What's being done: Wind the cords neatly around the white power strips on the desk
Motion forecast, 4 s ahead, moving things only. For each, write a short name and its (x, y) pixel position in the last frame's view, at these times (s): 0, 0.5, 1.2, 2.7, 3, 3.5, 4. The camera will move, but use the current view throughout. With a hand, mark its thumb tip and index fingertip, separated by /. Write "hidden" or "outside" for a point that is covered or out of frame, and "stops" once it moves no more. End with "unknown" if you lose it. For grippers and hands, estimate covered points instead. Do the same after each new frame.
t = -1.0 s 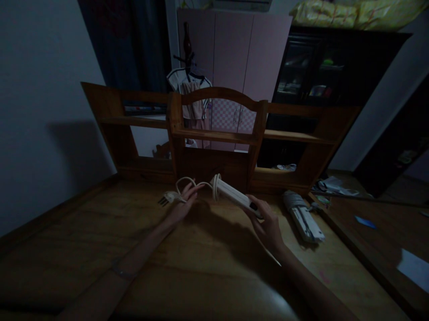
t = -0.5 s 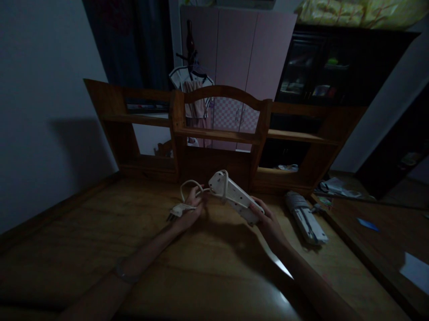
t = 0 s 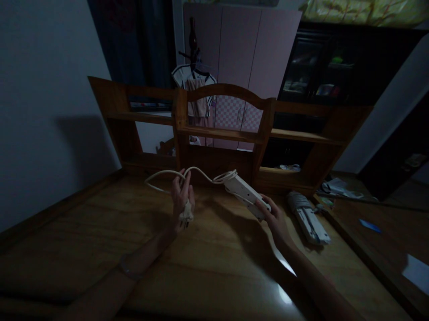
white power strip with cream cord: (247, 195) (242, 209) (238, 214) (266, 185) (257, 188) stops
left hand: (194, 187)/(193, 172) (178, 180)/(173, 165) (206, 201)/(212, 192) (195, 186)/(206, 183) (194, 186)/(206, 181) (191, 184)/(189, 172) (189, 182)/(201, 180)
right hand: (260, 202)/(256, 197) (257, 207)/(251, 208) (256, 207)/(252, 214) (286, 194)/(279, 195) (275, 196)/(270, 198) stops

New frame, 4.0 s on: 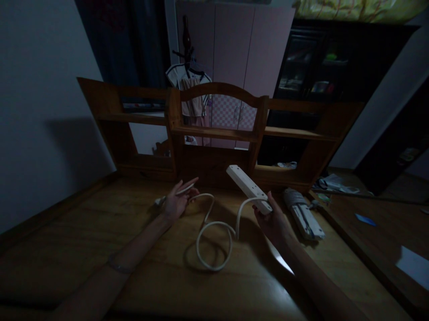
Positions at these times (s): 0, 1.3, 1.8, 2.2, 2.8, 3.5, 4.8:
white power strip with cream cord: (249, 188) (253, 180) (245, 180) (218, 146) (196, 188) (189, 288) (166, 195)
left hand: (184, 182)/(196, 179) (247, 186)/(251, 186) (238, 174)/(247, 174) (209, 138)/(219, 131) (199, 169)/(210, 164) (211, 270)/(222, 300) (164, 156)/(195, 173)
right hand: (270, 193)/(263, 195) (274, 193)/(262, 189) (264, 196)/(254, 189) (169, 318)/(181, 245) (280, 216)/(269, 210) (276, 245)/(268, 235) (235, 258)/(226, 254)

